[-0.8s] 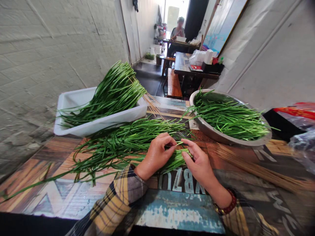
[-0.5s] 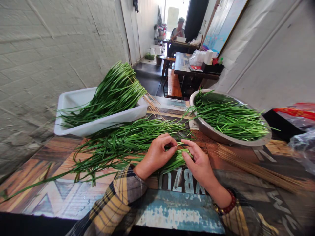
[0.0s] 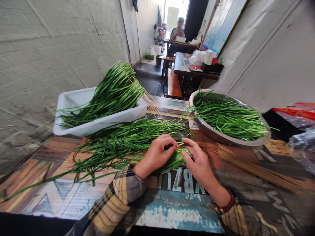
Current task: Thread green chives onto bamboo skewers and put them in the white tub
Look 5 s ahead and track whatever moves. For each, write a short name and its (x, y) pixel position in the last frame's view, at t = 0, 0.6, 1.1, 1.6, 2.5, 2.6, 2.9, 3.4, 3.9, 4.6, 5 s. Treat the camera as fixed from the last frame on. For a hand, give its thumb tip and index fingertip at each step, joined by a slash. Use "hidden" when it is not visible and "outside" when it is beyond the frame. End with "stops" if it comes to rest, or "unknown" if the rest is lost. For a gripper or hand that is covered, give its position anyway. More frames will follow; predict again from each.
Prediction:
single green chive stalk: hidden hidden hidden (176, 140) (178, 143) (178, 143) (178, 143) (178, 143) (178, 144) (179, 146) hidden
left hand: (175, 146)/(177, 151) (169, 140)/(173, 140) (170, 147)/(169, 150) (172, 142)/(176, 141) (175, 143)/(179, 146) (175, 143)/(179, 146) (176, 143)/(179, 147) (176, 143)/(178, 147) (175, 144)/(178, 148) (176, 147)/(179, 151) (179, 148)/(180, 151)
right hand: (183, 153)/(182, 140) (182, 153)/(180, 148) (181, 153)/(178, 149) (183, 153)/(179, 147) (184, 152)/(178, 146) (184, 152)/(178, 146) (184, 152)/(178, 147) (184, 153)/(178, 147) (184, 152)/(179, 146) (184, 152)/(183, 144) (184, 150)/(183, 143)

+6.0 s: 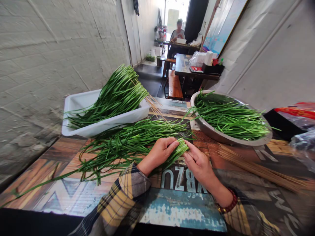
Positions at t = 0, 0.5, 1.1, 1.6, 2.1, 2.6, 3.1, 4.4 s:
bamboo skewer with threaded green chives: (177, 152) (177, 154) (177, 155) (174, 162) (173, 164) (175, 159) stops
left hand: (180, 142)/(173, 152) (181, 145)/(173, 153) (181, 146)/(176, 155) (171, 139)/(172, 141) (168, 150)/(166, 150) (175, 146)/(175, 148) (178, 145)/(180, 148) (178, 145)/(178, 148)

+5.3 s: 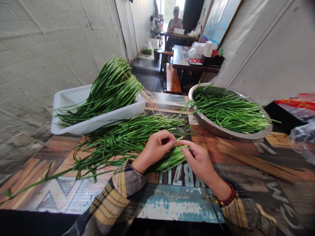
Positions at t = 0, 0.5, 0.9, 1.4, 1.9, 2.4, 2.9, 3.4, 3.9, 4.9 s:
single green chive stalk: hidden hidden hidden hidden hidden hidden hidden (176, 140) (173, 137) (172, 135)
left hand: (174, 141)/(175, 145) (174, 141)/(175, 144) (175, 141)/(176, 146) (176, 144)/(176, 149) (177, 146)/(179, 149) (166, 139)/(168, 142) (167, 140)/(169, 144) (175, 140)/(176, 144) (171, 138)/(173, 141) (171, 137)/(173, 137)
right hand: (183, 148)/(177, 143) (183, 148)/(181, 135) (182, 150)/(180, 138) (181, 148)/(181, 142) (181, 147)/(181, 141) (181, 152)/(180, 153) (181, 150)/(180, 151) (182, 148)/(178, 145) (183, 144)/(180, 143) (198, 135)/(195, 138)

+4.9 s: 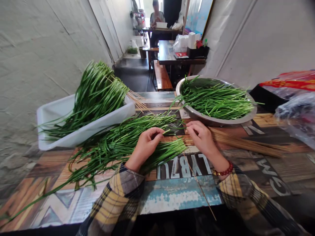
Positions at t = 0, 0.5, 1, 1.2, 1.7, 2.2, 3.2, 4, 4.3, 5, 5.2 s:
single green chive stalk: (164, 133) (165, 133) (170, 137) (170, 138) (170, 136) (165, 133) (171, 135) (170, 136) (171, 136) (171, 137) (173, 139)
left hand: (163, 135)/(165, 134) (164, 135)/(165, 136) (168, 141)/(170, 143) (167, 142)/(169, 145) (167, 140)/(169, 142) (163, 135)/(165, 136) (170, 137)/(171, 139) (169, 137)/(171, 140) (168, 138)/(171, 139) (169, 138)/(172, 141) (170, 140)/(173, 143)
right hand: (189, 128)/(186, 132) (180, 138)/(178, 137) (179, 136)/(179, 140) (185, 130)/(182, 134) (191, 127)/(187, 130) (175, 140)/(172, 141) (176, 141)/(171, 139) (176, 142)/(170, 140) (176, 141)/(173, 133) (176, 141)/(174, 134) (175, 141)/(175, 137)

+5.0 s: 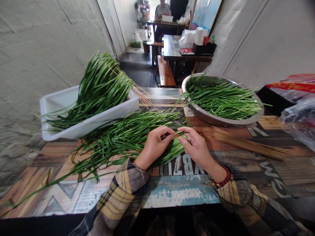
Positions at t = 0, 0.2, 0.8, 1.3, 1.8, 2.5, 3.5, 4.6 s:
bamboo skewer with threaded green chives: (173, 149) (174, 149) (173, 140) (177, 142) (177, 145) (176, 147) (176, 143) (183, 133)
left hand: (174, 135)/(176, 138) (175, 136)/(177, 140) (174, 132)/(171, 138) (186, 129)/(176, 135) (182, 133)/(174, 137) (186, 137)/(179, 138) (185, 130)/(174, 138) (183, 142)/(181, 130)
right hand: (180, 138)/(178, 131) (180, 138)/(180, 134) (190, 130)/(182, 132) (188, 137)/(184, 144) (185, 138)/(183, 145) (184, 139)/(183, 148) (184, 138)/(182, 146) (195, 135)/(187, 136)

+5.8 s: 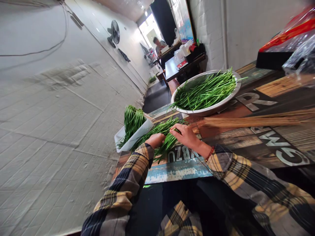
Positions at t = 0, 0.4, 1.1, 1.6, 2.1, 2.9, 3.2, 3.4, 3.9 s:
bamboo skewer with threaded green chives: (168, 142) (165, 142) (165, 149) (164, 157) (164, 156) (167, 148) (164, 145) (167, 148) (169, 145)
left hand: (168, 136)/(169, 134) (157, 137)/(159, 136) (156, 135)/(155, 136) (156, 135)/(156, 130) (156, 130)/(157, 127) (168, 157)/(162, 139) (151, 151)/(155, 140) (158, 158)/(159, 144) (164, 137)/(167, 135)
right hand: (171, 131)/(170, 132) (172, 129)/(171, 132) (169, 135)/(170, 137) (168, 143)/(170, 145) (169, 142)/(170, 145) (169, 138)/(170, 140) (171, 136)/(172, 139) (171, 140)/(173, 141) (173, 137)/(174, 139)

